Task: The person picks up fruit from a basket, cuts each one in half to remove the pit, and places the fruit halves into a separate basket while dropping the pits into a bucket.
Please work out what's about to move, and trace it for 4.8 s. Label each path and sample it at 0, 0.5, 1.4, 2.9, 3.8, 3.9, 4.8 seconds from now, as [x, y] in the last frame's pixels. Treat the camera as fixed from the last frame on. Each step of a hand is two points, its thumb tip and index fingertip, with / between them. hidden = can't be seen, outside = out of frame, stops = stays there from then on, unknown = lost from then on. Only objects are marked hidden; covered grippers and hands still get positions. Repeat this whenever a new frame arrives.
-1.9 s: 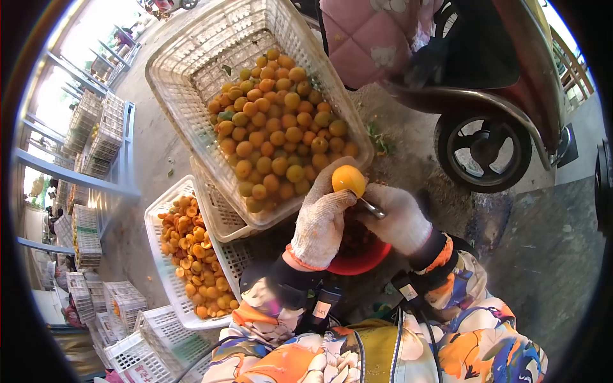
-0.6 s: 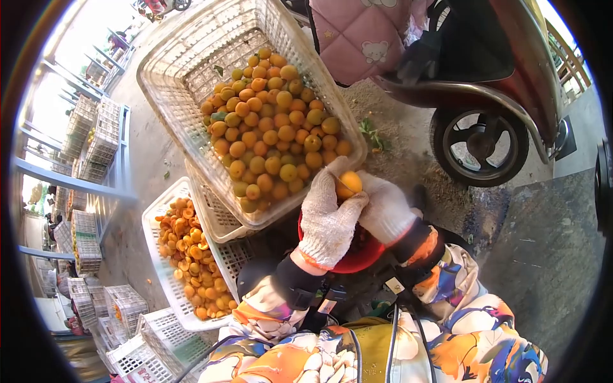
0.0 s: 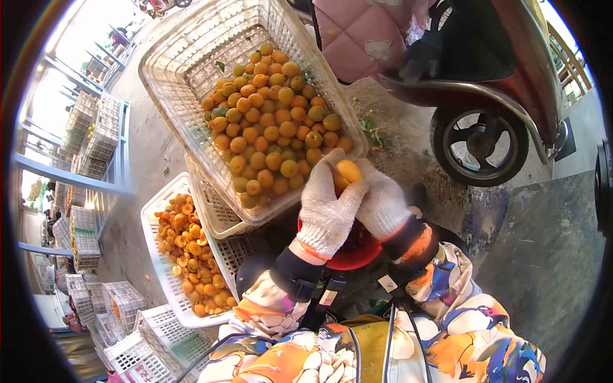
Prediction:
small curved knife with red handle: hidden [369, 179] [361, 216] [426, 158] [349, 215] [367, 196] [393, 157]
yellow-orange apricot: [347, 173] [344, 182] [332, 194] [348, 190] hidden hidden hidden
left hand: [359, 184]/[340, 154] [329, 195]/[337, 162] [345, 202]/[351, 179] [362, 188]/[355, 158] [169, 217]/[170, 213] [172, 223]/[169, 218] [229, 145]/[222, 135]
right hand: [343, 188]/[342, 174] [353, 203]/[346, 172] [350, 235]/[344, 229] [393, 164]/[385, 161] [370, 235]/[360, 224] [376, 216]/[366, 201] [385, 184]/[375, 169]

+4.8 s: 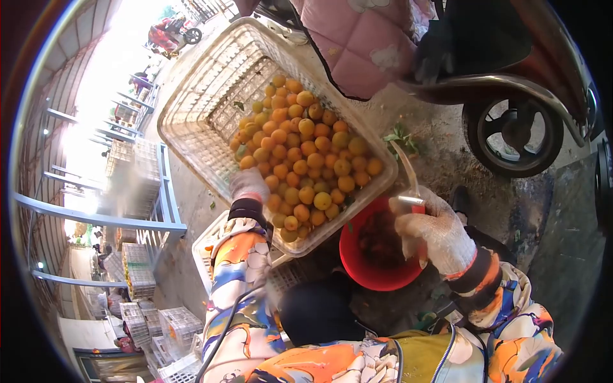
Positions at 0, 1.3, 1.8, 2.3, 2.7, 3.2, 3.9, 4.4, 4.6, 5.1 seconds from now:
small curved knife with red handle: [412, 191] [379, 227] [385, 220] [384, 251] [375, 240] [381, 242] [388, 234] [388, 241] stops
orange apricot with reddish blush: hidden [362, 243] [365, 240] [346, 234] [355, 242] [368, 244] [377, 239] [374, 246] [367, 243] [369, 241]
left hand: [261, 185]/[254, 176] [354, 244]/[366, 217] [371, 257]/[356, 212] [329, 224]/[341, 203] [344, 250]/[344, 196] [362, 254]/[380, 216] [389, 256]/[376, 216] [384, 263]/[380, 217] [377, 254]/[373, 212] [382, 254]/[373, 215]
right hand: [404, 224]/[395, 205] [380, 247]/[386, 239] [385, 233]/[378, 239] [379, 262]/[380, 272] [375, 261]/[380, 250] [367, 264]/[372, 252] [372, 239]/[366, 228] [374, 246]/[371, 235] [375, 252]/[372, 238] [375, 247]/[368, 236]

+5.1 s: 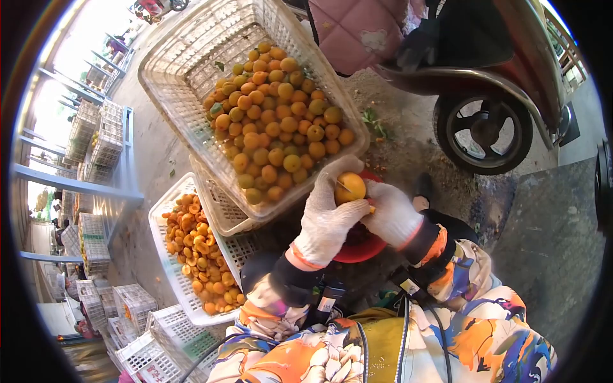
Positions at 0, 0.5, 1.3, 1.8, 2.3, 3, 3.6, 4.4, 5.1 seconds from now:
small curved knife with red handle: [360, 200] [357, 193] [361, 188] [364, 184] [374, 173] [362, 195] [360, 194] [356, 190] [338, 184]
orange apricot with reddish blush: [350, 189] [351, 185] [351, 188] [348, 183] [344, 189] [337, 184] [348, 188] [350, 182] [335, 186]
left hand: [362, 202]/[354, 164] [366, 197]/[352, 165] [360, 200]/[344, 172] [345, 201]/[343, 164] [344, 202]/[335, 162] [350, 198]/[329, 158] [354, 206]/[343, 166] [363, 193]/[344, 162] [339, 195]/[327, 165]
right hand: [349, 205]/[342, 194] [350, 202]/[347, 188] [353, 200]/[353, 179] [350, 205]/[343, 177] [353, 189]/[348, 172] [353, 215]/[348, 172] [349, 213]/[348, 168] [346, 193]/[351, 173] [326, 206]/[323, 183]

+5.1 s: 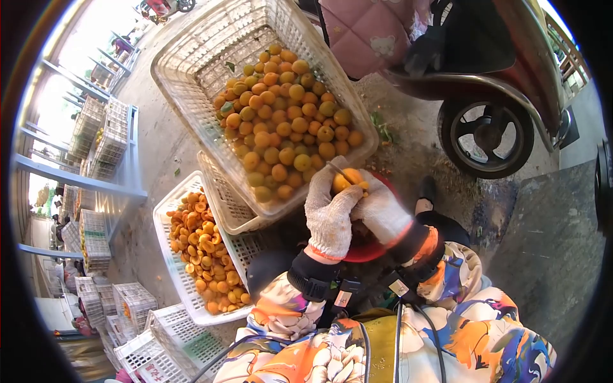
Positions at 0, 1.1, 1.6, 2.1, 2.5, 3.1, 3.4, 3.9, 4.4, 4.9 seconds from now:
small curved knife with red handle: [351, 181] hidden hidden [387, 158] [360, 194] [355, 206] [393, 190] [375, 221] [407, 149] [391, 149]
orange apricot with reddish blush: [349, 182] [356, 180] [359, 183] [363, 177] [356, 185] [339, 203] [185, 230] hidden hidden hidden
left hand: [353, 191]/[340, 163] [362, 189]/[351, 161] [361, 192]/[351, 164] [340, 189]/[344, 170] [354, 194]/[346, 180] [332, 209]/[331, 188] [187, 231]/[170, 220] [369, 198]/[378, 187] [262, 127]/[259, 111] [243, 123]/[237, 111]
right hand: [339, 202]/[337, 180] [359, 191]/[359, 165] [354, 200]/[352, 174] [374, 183]/[374, 159] [353, 200]/[351, 177] [366, 228]/[349, 206] [390, 212]/[375, 186] [367, 239]/[357, 225] [408, 175]/[395, 164] [397, 178]/[388, 168]

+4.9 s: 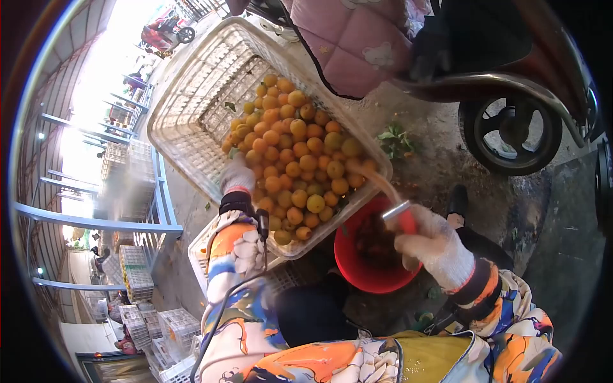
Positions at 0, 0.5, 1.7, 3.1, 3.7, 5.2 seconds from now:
small curved knife with red handle: [394, 203] [387, 216] [370, 231] [373, 239] [374, 229] [370, 229]
yellow apricot: hidden [368, 242] [353, 252] [328, 232] [358, 235] [351, 233]
left hand: [251, 170]/[243, 157] [370, 251]/[361, 216] [350, 267]/[358, 224] [312, 237]/[328, 204] [349, 238]/[365, 209] [358, 237]/[361, 208]
right hand: [400, 239]/[391, 225] [395, 251]/[385, 230] [372, 270]/[360, 253] [376, 278]/[369, 271] [374, 261]/[371, 256] [374, 268]/[366, 260]

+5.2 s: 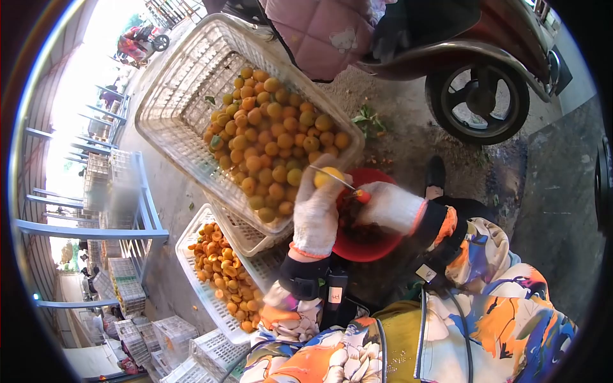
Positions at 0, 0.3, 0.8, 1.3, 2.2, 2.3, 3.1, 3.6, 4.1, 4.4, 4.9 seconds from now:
yellow apricot: [329, 181] [336, 181] [321, 178] [335, 183] [337, 186] [337, 183] [350, 186] [349, 192] [346, 190] stops
left hand: [334, 180]/[335, 161] [328, 180]/[344, 165] [324, 175]/[331, 156] [330, 179]/[337, 165] [325, 180]/[337, 167] [338, 178]/[339, 165] [361, 200]/[341, 171] [355, 199]/[345, 176] [347, 196]/[340, 178] [349, 200]/[328, 177] [354, 200]/[342, 179]
right hand: [356, 223]/[347, 217] [355, 209]/[355, 209] [354, 215]/[353, 216] [356, 213]/[354, 212] [356, 213]/[356, 216] [357, 211]/[356, 213] [355, 201]/[351, 186] [353, 205]/[349, 193] [352, 201]/[347, 189] [347, 205]/[343, 190] [346, 207]/[343, 192]

